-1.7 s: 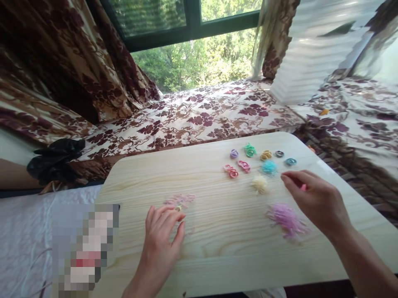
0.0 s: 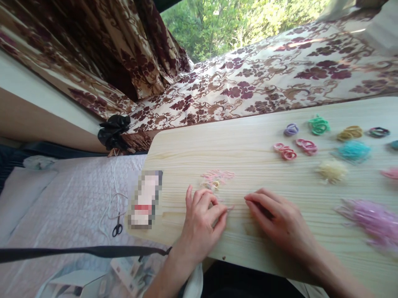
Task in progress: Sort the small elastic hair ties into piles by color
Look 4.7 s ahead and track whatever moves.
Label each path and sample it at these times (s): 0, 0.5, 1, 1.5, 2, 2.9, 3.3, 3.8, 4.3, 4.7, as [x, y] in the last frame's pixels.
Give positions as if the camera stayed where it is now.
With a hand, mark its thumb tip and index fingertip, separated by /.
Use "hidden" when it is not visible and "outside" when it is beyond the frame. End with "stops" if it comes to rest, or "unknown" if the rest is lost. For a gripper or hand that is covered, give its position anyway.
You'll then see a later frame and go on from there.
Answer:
thin pink hair tie: [231, 208] [228, 207] [225, 204] [227, 201] [231, 204] [239, 210] [244, 203] [254, 198] [397, 211] outside
left hand: [222, 210]/[229, 210] [223, 205]/[227, 212] [218, 202]/[223, 205] [224, 202]/[225, 206] [225, 199]/[228, 203] [228, 208]/[236, 215] [229, 198]/[237, 205] [227, 192]/[233, 198] [244, 198]/[254, 198] [245, 202]/[253, 202]
right hand: [249, 201]/[245, 201] [250, 200]/[245, 203] [250, 202]/[243, 203] [250, 200]/[244, 202] [249, 199]/[241, 199] [246, 212]/[240, 213] [251, 204]/[244, 204] [261, 198]/[255, 205] outside/[397, 215] outside

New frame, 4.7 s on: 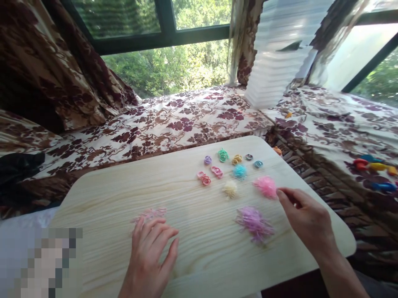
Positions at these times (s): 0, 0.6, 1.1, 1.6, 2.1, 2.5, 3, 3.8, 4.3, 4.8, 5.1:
thin pink hair tie: hidden hidden hidden hidden [151, 237] [170, 239] [175, 239] [173, 237] [215, 228] [273, 191] hidden
left hand: [170, 238]/[177, 235] [167, 233]/[171, 231] [134, 243]/[140, 245] [145, 241]/[148, 242] [147, 238]/[152, 243] [164, 242]/[170, 247] [159, 243]/[162, 251] [154, 239]/[158, 247] [163, 240]/[169, 240] [170, 238]/[174, 237] [168, 237]/[172, 236]
right hand: [279, 190]/[276, 192] [283, 193]/[280, 191] [184, 234]/[179, 235] [181, 236]/[178, 235] [181, 236]/[177, 235] [180, 238]/[174, 235] [181, 238]/[176, 239] [182, 236]/[178, 243] [219, 229]/[219, 236] [279, 191]/[276, 194] [282, 189]/[280, 190]

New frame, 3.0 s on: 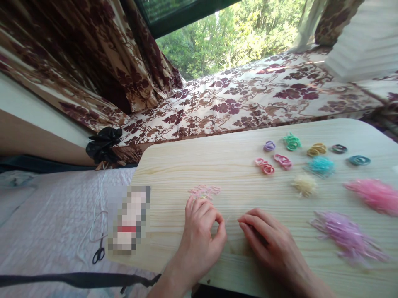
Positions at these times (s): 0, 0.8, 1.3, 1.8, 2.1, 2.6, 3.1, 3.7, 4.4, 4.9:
thin pink hair tie: [236, 221] [235, 219] [298, 227] outside hidden hidden hidden hidden hidden hidden
thin pale yellow hair tie: hidden hidden hidden hidden hidden hidden hidden hidden [206, 206] [234, 215]
left hand: [219, 219]/[223, 228] [215, 214]/[219, 223] [221, 218]/[228, 220] [227, 218]/[232, 218] [225, 217]/[229, 217] [204, 207]/[211, 209] [189, 208]/[194, 209] [198, 209]/[198, 212] [202, 208]/[207, 213] [225, 215]/[232, 222]
right hand: [245, 223]/[238, 222] [246, 222]/[241, 227] [307, 231]/[304, 238] outside outside [288, 221]/[283, 215] [239, 218]/[236, 220] [238, 220]/[237, 218] [241, 219]/[236, 218] [243, 220]/[236, 215]

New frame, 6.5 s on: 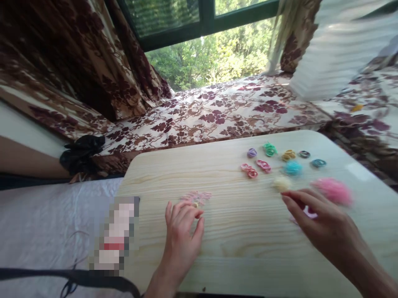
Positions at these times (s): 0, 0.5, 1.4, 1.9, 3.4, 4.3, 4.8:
thin pale yellow hair tie: hidden hidden hidden hidden [212, 211] [287, 189] hidden
left hand: [199, 216]/[204, 216] [184, 219]/[189, 222] [191, 217]/[194, 223] [190, 217]/[194, 224] [208, 211]/[210, 216] [197, 218]/[204, 218] [191, 228]/[197, 229]
right hand: [285, 200]/[280, 197] [228, 224]/[224, 222] [229, 224]/[224, 223] [228, 224]/[224, 223] [232, 222]/[225, 216] [292, 193]/[287, 192] [262, 209]/[256, 201]

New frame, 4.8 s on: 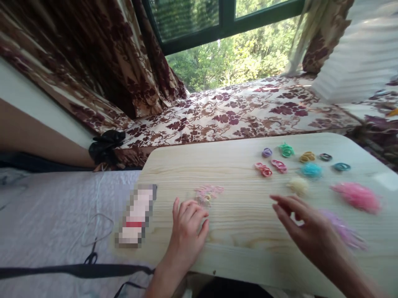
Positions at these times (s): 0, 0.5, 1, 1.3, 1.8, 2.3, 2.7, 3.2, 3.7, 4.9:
thick yellow hair tie: [208, 198] [208, 198] [208, 198] [208, 198] [208, 198] [209, 195] [212, 195] [215, 193] [218, 194] [219, 189]
left hand: [204, 216]/[210, 217] [207, 257]/[209, 243] [200, 219]/[204, 221] [199, 206]/[202, 209] [208, 197]/[209, 197] [206, 195]/[210, 199] [212, 196]/[215, 200] [209, 193]/[213, 198] [214, 197]/[218, 198] [209, 196]/[213, 194]
right hand: [276, 204]/[269, 197] [239, 215]/[232, 212] stops

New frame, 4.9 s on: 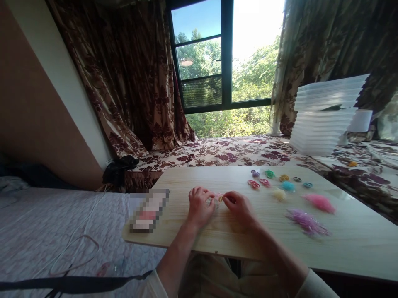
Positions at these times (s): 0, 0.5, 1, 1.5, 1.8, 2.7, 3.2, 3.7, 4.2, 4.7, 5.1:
thick yellow hair tie: [220, 199] [219, 199] [229, 193] [290, 174] [282, 170] [281, 176] stops
left hand: [212, 199]/[215, 197] [216, 199]/[218, 200] [212, 196]/[215, 197] [210, 197]/[213, 198] [210, 196]/[212, 199] [210, 196]/[212, 199] [210, 197]/[213, 198] [204, 195]/[207, 197] [200, 197]/[204, 198] [215, 205]/[217, 206] [214, 204]/[216, 207]
right hand: [219, 198]/[221, 193] [218, 198]/[219, 194] [227, 194]/[228, 191] [288, 174]/[289, 170] [278, 171]/[279, 167] [277, 175]/[277, 172] [274, 174]/[274, 170] [266, 173]/[267, 170] [225, 208]/[221, 212] stops

